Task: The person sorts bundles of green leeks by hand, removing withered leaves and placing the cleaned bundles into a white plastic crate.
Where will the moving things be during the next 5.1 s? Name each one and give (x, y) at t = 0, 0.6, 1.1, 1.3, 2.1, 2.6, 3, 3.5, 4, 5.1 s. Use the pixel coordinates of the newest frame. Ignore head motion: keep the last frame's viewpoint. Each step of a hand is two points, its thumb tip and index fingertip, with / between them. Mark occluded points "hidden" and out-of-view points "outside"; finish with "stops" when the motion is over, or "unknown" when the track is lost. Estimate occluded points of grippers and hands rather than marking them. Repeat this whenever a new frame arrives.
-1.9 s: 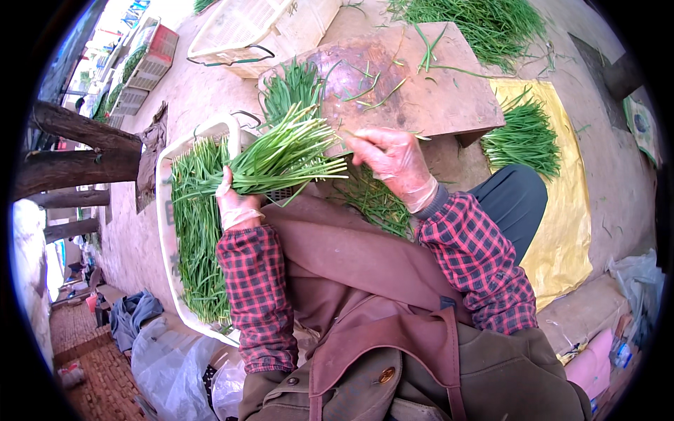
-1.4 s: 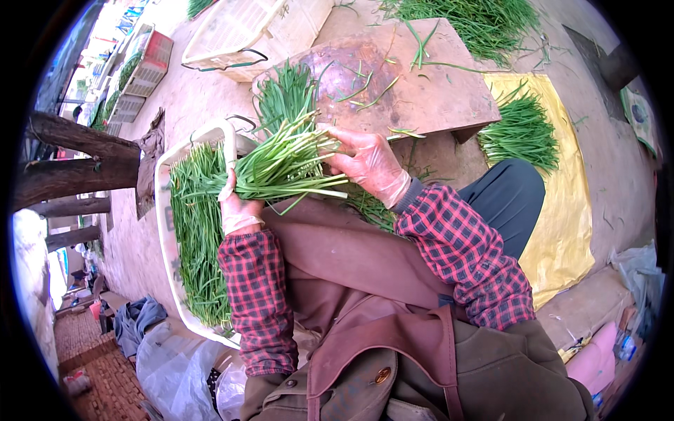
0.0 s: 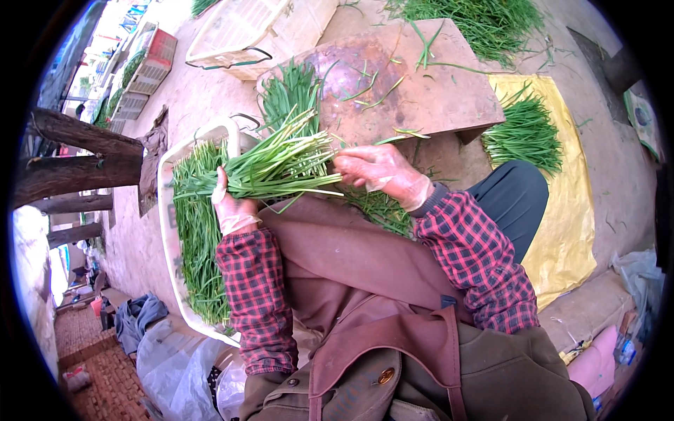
bunch of green leeks: (261, 168) (261, 171) (260, 174) (257, 175) (257, 177) (271, 173) (275, 180) (278, 179) (280, 179) (265, 176)
left hand: (218, 167)/(230, 158) (218, 165)/(228, 156) (218, 167)/(231, 154) (217, 167)/(219, 166) (210, 160)/(218, 161) (235, 157)/(244, 157) (247, 158)/(255, 161) (240, 161)/(248, 163) (246, 163)/(256, 164) (224, 166)/(236, 162)
right hand: (341, 163)/(335, 166) (375, 146)/(372, 128) (315, 237)/(296, 218) (332, 221)/(318, 201) (388, 167)/(389, 157) (337, 126)/(336, 135) (350, 144)/(350, 152) (347, 166)/(347, 158) (332, 151)/(335, 149) (355, 171)/(355, 167)

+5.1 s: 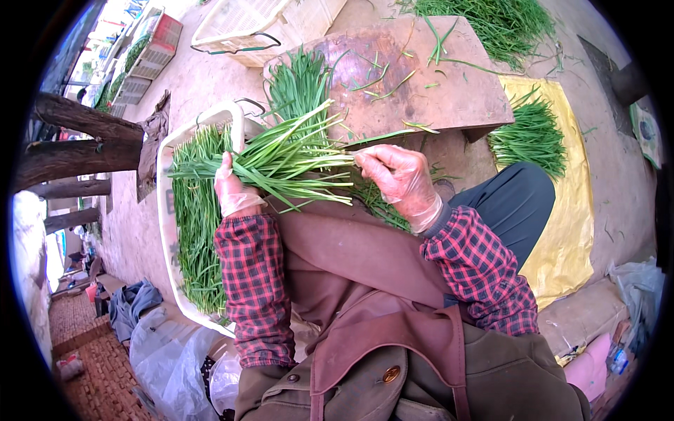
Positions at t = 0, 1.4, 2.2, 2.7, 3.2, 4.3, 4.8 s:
bunch of green leeks: (268, 164) (254, 157) (262, 162) (261, 167) (262, 169) (253, 175) (258, 182)
left hand: (225, 152)/(238, 149) (216, 150)/(230, 141) (218, 142)/(226, 144) (213, 144)/(221, 147) (218, 141)/(224, 144) (193, 148)/(201, 157) (205, 143)/(219, 150)
right hand: (363, 161)/(363, 157) (369, 138)/(368, 118) (331, 153)/(329, 147) (391, 142)/(390, 144) (340, 147)/(335, 134) (349, 174)/(338, 183) (357, 184)/(351, 184)

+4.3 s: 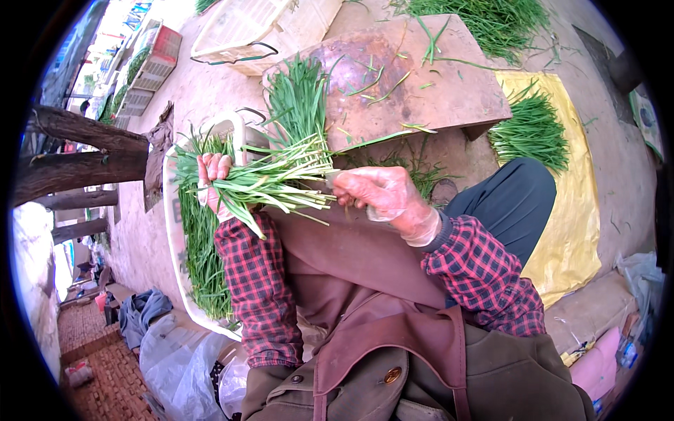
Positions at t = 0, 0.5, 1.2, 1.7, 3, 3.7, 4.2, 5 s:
bunch of green leeks: (255, 183) (259, 189) (330, 116) (417, 119) (413, 126) (420, 127) (479, 105) (443, 122)
left hand: (196, 159)/(204, 168) (206, 153)/(220, 160) (345, 96)/(347, 110) (314, 125)/(306, 113) (355, 178)/(356, 170) (360, 179)/(361, 177) (337, 195)/(336, 188) (382, 178)/(385, 159)
right hand: (345, 179)/(336, 188) (355, 187)/(350, 188) (343, 198)/(318, 144) (412, 115)/(387, 109) (412, 123)/(381, 115) (428, 127)/(398, 120) (507, 81)/(492, 85) (460, 99)/(447, 101)

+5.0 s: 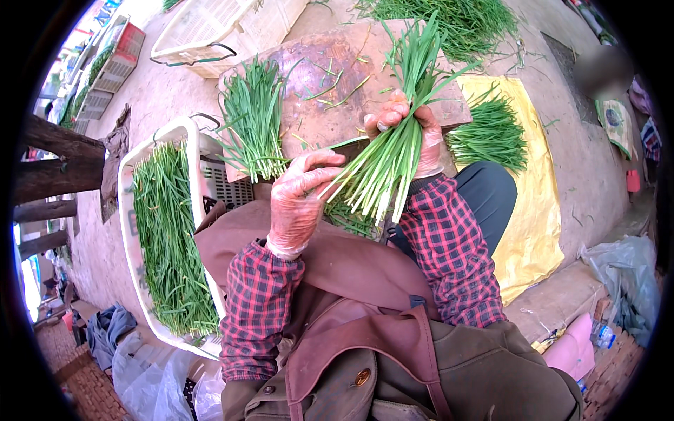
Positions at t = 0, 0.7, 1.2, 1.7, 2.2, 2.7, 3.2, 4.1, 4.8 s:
bunch of green leeks: (404, 128) (422, 116) (406, 119) (411, 117) (415, 116) (413, 111) (360, 140) (402, 86) (347, 71)
left hand: (340, 186)/(343, 167) (336, 184)/(337, 154) (348, 187)/(350, 172) (347, 196)/(343, 158) (333, 183)/(332, 177) (234, 165)/(237, 161) (299, 170)/(301, 162) (312, 209)/(320, 183) (347, 120)/(337, 99)
right hand: (423, 105)/(409, 107) (441, 92)/(433, 91) (424, 96)/(413, 93) (425, 90)/(415, 91) (432, 86)/(425, 94) (425, 90)/(406, 89) (353, 125)/(329, 129) (384, 85)/(376, 85) (323, 93)/(327, 83)

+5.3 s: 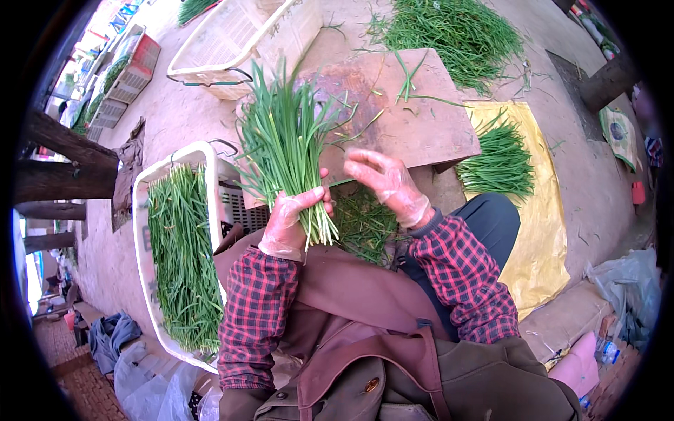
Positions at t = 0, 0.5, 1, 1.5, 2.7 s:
bunch of green leeks: (297, 163) (281, 177) (305, 201) (310, 199) (283, 193)
left hand: (321, 190)/(324, 172) (318, 226)/(316, 200) (337, 252)/(336, 237) (331, 248)/(336, 231) (313, 218)/(315, 210)
right hand: (347, 170)/(345, 160) (336, 222)/(333, 220) (330, 208)/(330, 173) (336, 199)/(332, 199) (426, 152)/(420, 155)

